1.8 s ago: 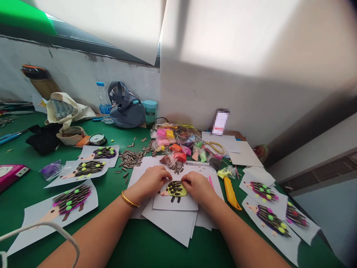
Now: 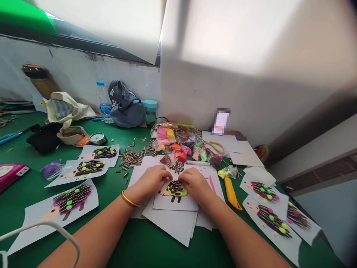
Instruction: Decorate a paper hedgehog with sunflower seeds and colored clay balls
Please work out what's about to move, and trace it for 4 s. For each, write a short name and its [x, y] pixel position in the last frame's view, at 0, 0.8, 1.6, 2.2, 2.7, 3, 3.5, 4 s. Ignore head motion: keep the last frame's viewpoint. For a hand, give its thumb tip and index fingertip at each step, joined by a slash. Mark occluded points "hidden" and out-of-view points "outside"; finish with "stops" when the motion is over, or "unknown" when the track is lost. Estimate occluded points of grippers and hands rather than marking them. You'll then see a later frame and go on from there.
sunflower seed shell: hidden hidden [184, 173] [181, 176] [178, 176] [176, 176] [179, 174] hidden
left hand: [167, 178]/[173, 180] [167, 179]/[172, 181] [166, 179]/[173, 181] [181, 177]/[178, 182] [176, 180]/[175, 184] [174, 179]/[175, 183] [177, 178]/[177, 184] [178, 178]/[177, 186]
right hand: [183, 181]/[177, 182] [186, 182]/[182, 179] [187, 172]/[183, 171] [185, 178]/[182, 177] [182, 181]/[177, 179] [180, 181]/[175, 178] [183, 178]/[178, 176] [181, 178]/[177, 177]

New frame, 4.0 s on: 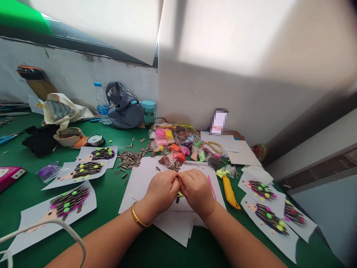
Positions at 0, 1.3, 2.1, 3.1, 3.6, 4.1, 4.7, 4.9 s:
sunflower seed shell: hidden [190, 172] [182, 183] [182, 184] stops
left hand: [177, 178]/[176, 186] [165, 170]/[167, 174] [160, 173]/[159, 176] [160, 173]/[158, 176] [160, 173]/[159, 176] [159, 172]/[158, 176] [160, 175]/[160, 178] [160, 175]/[161, 175]
right hand: [180, 178]/[176, 178] [192, 171]/[189, 171] [186, 184]/[183, 185] [184, 184]/[182, 186] stops

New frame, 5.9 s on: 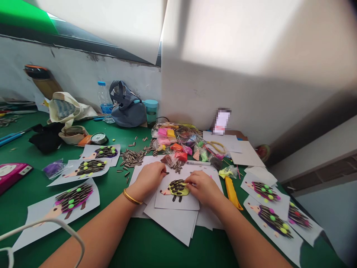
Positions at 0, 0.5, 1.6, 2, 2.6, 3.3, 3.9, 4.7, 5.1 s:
sunflower seed shell: [167, 173] [182, 177] [186, 182] stops
left hand: [164, 172]/[164, 174] [179, 180]/[179, 178] [168, 178]/[172, 178] stops
right hand: [188, 184]/[184, 185] [186, 180]/[182, 176] [190, 183]/[188, 184] [188, 183]/[186, 184] [187, 183]/[185, 183] [190, 183]/[188, 185] [187, 183]/[185, 183] stops

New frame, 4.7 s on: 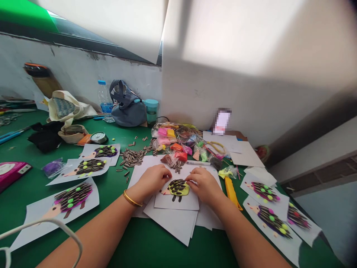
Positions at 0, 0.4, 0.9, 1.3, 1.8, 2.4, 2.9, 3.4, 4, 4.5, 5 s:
sunflower seed shell: hidden hidden hidden [191, 172] [182, 175] [179, 177] [178, 176] [179, 175] [181, 172] [196, 168] [192, 169]
left hand: [168, 178]/[171, 179] [168, 178]/[171, 179] [168, 178]/[171, 179] [168, 178]/[171, 179] [182, 177]/[179, 180] [177, 181]/[176, 186] [176, 180]/[175, 185] [177, 179]/[175, 186] [182, 177]/[179, 186] [166, 172]/[166, 174] [167, 173]/[166, 174]
right hand: [187, 181]/[185, 181] [186, 182]/[183, 183] [193, 174]/[190, 176] [195, 173]/[192, 173] [186, 177]/[183, 176] [183, 181]/[179, 182] [182, 180]/[178, 181] [182, 180]/[179, 181] [184, 179]/[179, 174] [198, 171]/[197, 170] [195, 170]/[191, 170]

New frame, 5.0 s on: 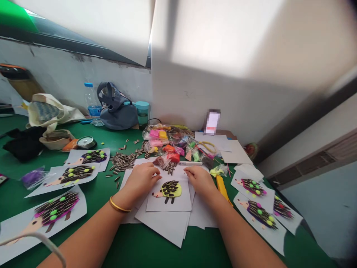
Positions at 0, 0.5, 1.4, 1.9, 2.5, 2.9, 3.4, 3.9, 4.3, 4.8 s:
sunflower seed shell: [185, 170] [182, 169] [180, 190] [182, 190] [177, 194] [176, 194] [177, 194] [175, 194] hidden hidden
left hand: [159, 176]/[159, 176] [159, 180]/[164, 181] [159, 182]/[164, 181] [160, 181]/[164, 182] [160, 182]/[164, 181] [159, 182]/[164, 181] [159, 182]/[164, 181] [159, 177]/[163, 178] [153, 166]/[155, 166] [149, 174]/[150, 174]
right hand: [188, 171]/[183, 171] [186, 173]/[180, 170] [185, 191]/[180, 191] [188, 190]/[184, 191] [181, 195]/[179, 196] [180, 195]/[178, 195] [180, 194]/[178, 196] [179, 194]/[180, 193] [185, 179]/[185, 182] [185, 178]/[185, 181]

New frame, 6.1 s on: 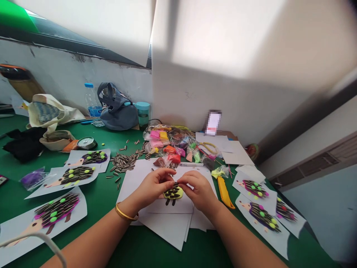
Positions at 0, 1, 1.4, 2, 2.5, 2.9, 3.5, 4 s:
left hand: [176, 183]/[176, 174] [159, 180]/[164, 182] [159, 180]/[164, 182] [159, 180]/[164, 182] [160, 180]/[164, 182] [160, 180]/[164, 182] [159, 181]/[164, 182] [153, 170]/[157, 170]
right hand: [181, 184]/[178, 183] [186, 185]/[184, 187] [185, 185]/[182, 188] [185, 185]/[183, 187] [182, 185]/[182, 187] [183, 186]/[182, 187] [183, 186]/[182, 187] [185, 180]/[184, 183]

